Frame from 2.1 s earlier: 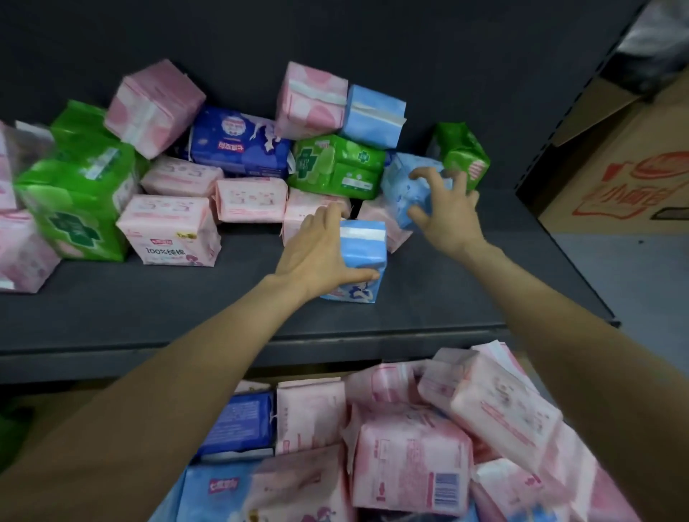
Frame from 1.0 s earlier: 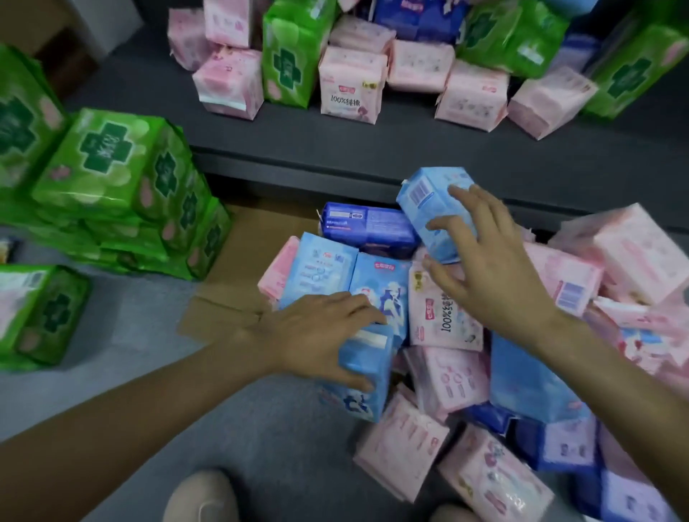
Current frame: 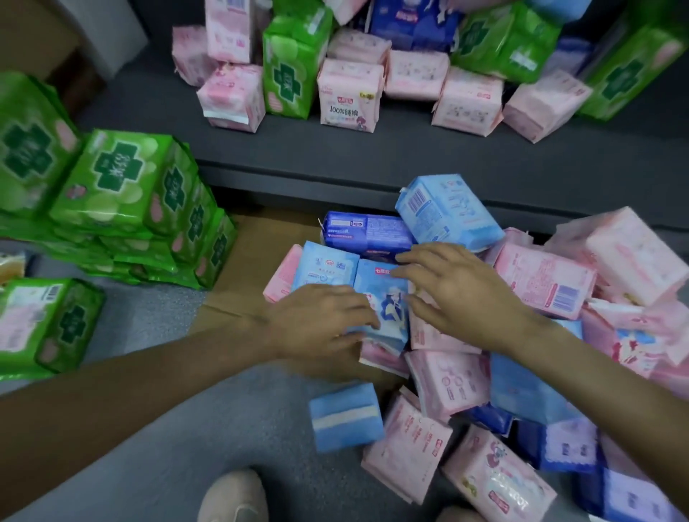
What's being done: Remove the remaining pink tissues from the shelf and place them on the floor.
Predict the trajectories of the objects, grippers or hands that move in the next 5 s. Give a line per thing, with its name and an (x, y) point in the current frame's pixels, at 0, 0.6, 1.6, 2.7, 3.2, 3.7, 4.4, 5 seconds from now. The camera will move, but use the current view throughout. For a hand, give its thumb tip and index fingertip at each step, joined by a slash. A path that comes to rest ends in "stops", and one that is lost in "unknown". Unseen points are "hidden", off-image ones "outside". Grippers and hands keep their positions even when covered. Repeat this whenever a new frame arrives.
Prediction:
light blue tissue pack: (560, 9) (560, 9) outside (538, 121) (521, 209) (522, 237) (526, 222) (526, 222)
pink cartoon tissue pack: outside outside outside (484, 59) (380, 263) (391, 257) (373, 251) (373, 251)
green tissue pack: (506, 41) (506, 41) (506, 41) (506, 41) (506, 41) (506, 41) (506, 41) (520, 45)
green tissue pack: (630, 70) (630, 70) (630, 70) (630, 70) (630, 70) (630, 70) (630, 70) (652, 42)
left hand: (366, 332)/(370, 326) (395, 64)/(393, 27) outside (477, 87)/(483, 12) (375, 265)/(374, 222) (396, 252)/(401, 206) (482, 105)/(490, 67) (513, 71)/outside
right hand: (407, 293)/(399, 273) (514, 68)/(516, 13) outside (545, 116)/(583, 83) (524, 228)/(525, 190) (523, 259)/(518, 215) (545, 112)/(553, 71) (579, 57)/(620, 11)

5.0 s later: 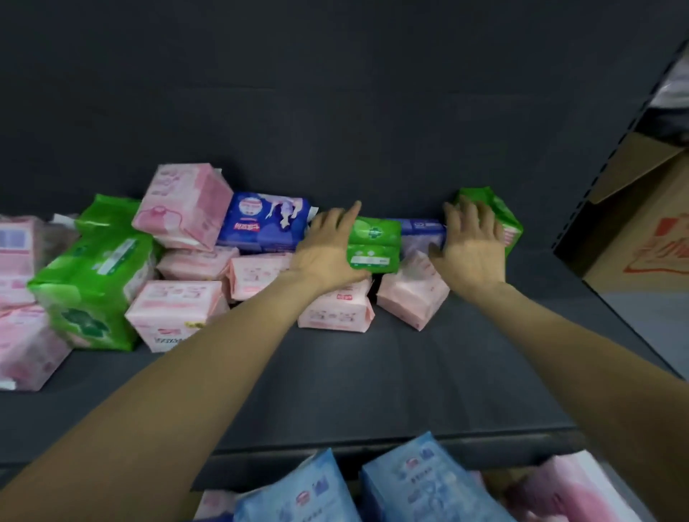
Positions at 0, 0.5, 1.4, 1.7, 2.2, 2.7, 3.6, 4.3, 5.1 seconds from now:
green tissue pack: (369, 244) (371, 246) hidden hidden outside outside hidden hidden hidden
green tissue pack: (492, 219) (479, 233) (85, 430) outside outside outside outside stops
green tissue pack: (95, 291) (95, 291) (95, 291) (95, 291) (95, 291) (95, 291) (95, 291) (97, 311) outside
green tissue pack: (110, 214) (110, 214) (110, 214) (110, 214) (110, 214) (110, 214) (110, 214) (133, 222) outside
left hand: (369, 269)/(356, 202) (363, 274)/(350, 227) unknown
right hand: (431, 248)/(451, 208) (458, 242)/(488, 229) outside unknown

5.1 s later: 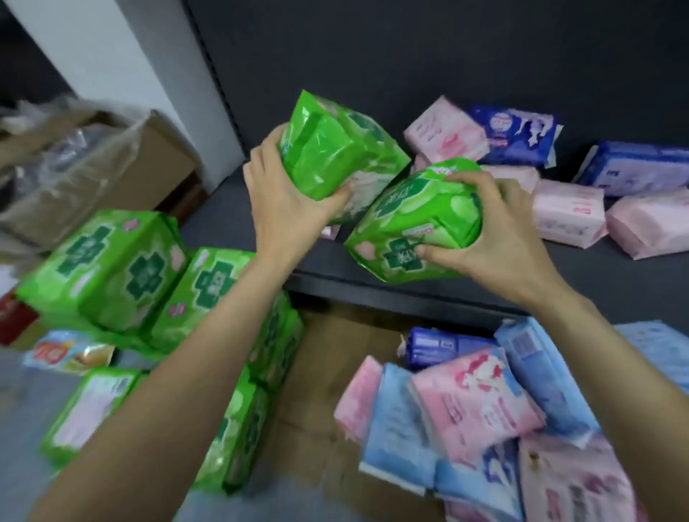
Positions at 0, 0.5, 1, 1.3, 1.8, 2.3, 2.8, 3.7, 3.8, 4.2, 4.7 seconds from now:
green tissue pack: (418, 223) (239, 484) (197, 425) (187, 415) (162, 422) (178, 436) stops
green tissue pack: (339, 153) (101, 464) (93, 433) (94, 414) (57, 415) (63, 412) stops
pink tissue pack: (446, 132) (446, 132) (446, 132) (446, 132) (446, 132) (446, 132) (446, 132) (386, 235) (361, 273) (321, 351) (321, 351)
pale pink cotton tissue pack: (429, 224) (429, 224) (429, 224) (429, 224) (429, 224) (429, 224) (452, 222) (465, 240) (447, 249) (363, 303) (366, 352)
left hand: (354, 184)/(291, 131) outside/(14, 477) (112, 491)/(53, 444) (119, 451)/(78, 429) (88, 434)/(81, 416) (266, 266)/(275, 250) (413, 170)/(381, 153) (400, 270)/(386, 175) (376, 300)/(364, 210) (337, 298)/(331, 286) (341, 216)/(316, 187)
right hand: (418, 256)/(443, 179) outside/(230, 426) (202, 492)/(231, 410) (190, 479)/(212, 411) (167, 475)/(196, 423) (323, 291)/(322, 280) (456, 247)/(457, 186) (464, 252)/(493, 188) (445, 269)/(470, 194) (366, 320)/(364, 270) (414, 206)/(406, 166)

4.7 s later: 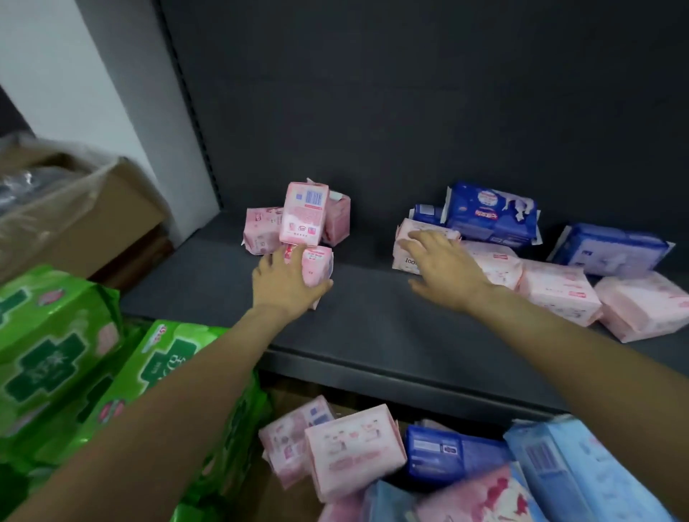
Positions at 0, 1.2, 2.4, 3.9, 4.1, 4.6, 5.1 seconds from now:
pink cartoon tissue pack: (310, 269) (302, 458) outside stops
pink cartoon tissue pack: (304, 213) (304, 213) (304, 213) (366, 264) (406, 282) (409, 371) (401, 438)
pink cartoon tissue pack: (263, 230) (263, 230) (263, 230) (305, 240) (327, 273) outside outside
pale pink cotton tissue pack: (420, 245) (413, 346) outside stops
left hand: (329, 279)/(303, 245) (295, 476)/(284, 396) (266, 426)/(281, 402) (308, 254)/(297, 208) (335, 291)/(319, 223) outside/(307, 443) outside/(335, 518)
right hand: (408, 274)/(400, 232) (422, 392)/(428, 304) (324, 494)/(322, 448) (363, 269)/(376, 221) (404, 287)/(427, 227) (426, 443)/(418, 341) (419, 500)/(392, 432)

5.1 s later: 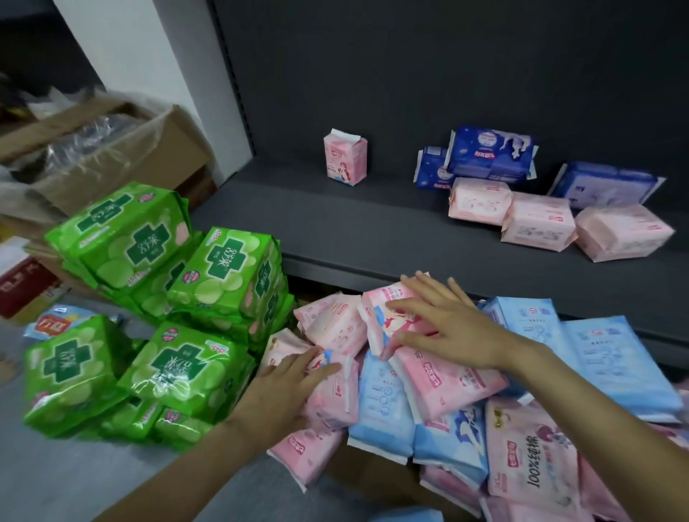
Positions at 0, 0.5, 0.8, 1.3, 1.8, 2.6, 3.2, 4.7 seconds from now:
pink cartoon tissue pack: (333, 387) (316, 394) stops
pale pink cotton tissue pack: (480, 201) (480, 201) (481, 202) (479, 216) (553, 250) (635, 379) stops
pale pink cotton tissue pack: (538, 221) (538, 221) (526, 220) (545, 232) (656, 299) (686, 351) outside outside
pale pink cotton tissue pack: (623, 231) (623, 231) (623, 231) (623, 231) (623, 231) (623, 231) (623, 231) outside
dark blue tissue pack: (491, 154) (491, 154) (491, 154) (491, 154) (491, 154) (491, 154) (491, 154) (543, 201)
left hand: (317, 439)/(340, 358) (401, 244)/(405, 229) (473, 218)/(481, 173) (482, 227)/(477, 187) (568, 268)/(557, 193) (683, 370)/(673, 312) (545, 213)/(558, 183) (551, 207)/(523, 184)
right hand: (394, 332)/(381, 299) (468, 248)/(458, 233) (528, 229)/(530, 186) (533, 233)/(568, 198) (643, 276)/outside outside (655, 242)/(651, 192) outside

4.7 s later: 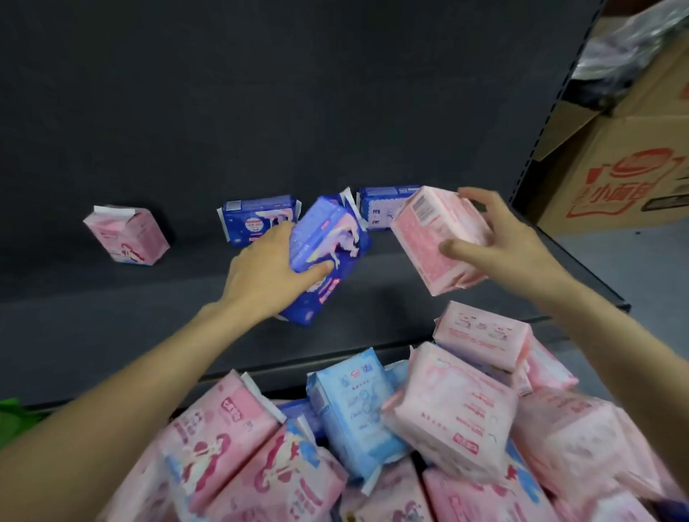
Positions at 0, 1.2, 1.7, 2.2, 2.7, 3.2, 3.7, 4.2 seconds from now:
pale pink cotton tissue pack: (442, 239) outside outside outside stops
dark blue tissue pack: (321, 256) outside outside outside stops
dark blue tissue pack: (258, 219) (258, 219) (258, 219) (258, 219) (258, 219) (275, 222) (272, 243) (256, 347)
dark blue tissue pack: (385, 207) (385, 207) (385, 207) (385, 207) (385, 207) (394, 209) (361, 209) (412, 313)
left hand: (332, 259)/(302, 240) outside outside (235, 342)/(251, 324) (264, 244)/(255, 203) (264, 236)/(260, 206) (269, 253)/(261, 222) (261, 305)/(249, 288)
right hand: (440, 244)/(455, 191) outside outside (349, 356)/(330, 343) (370, 229)/(362, 198) (396, 211)/(385, 190) (358, 219)/(357, 177) (404, 265)/(427, 221)

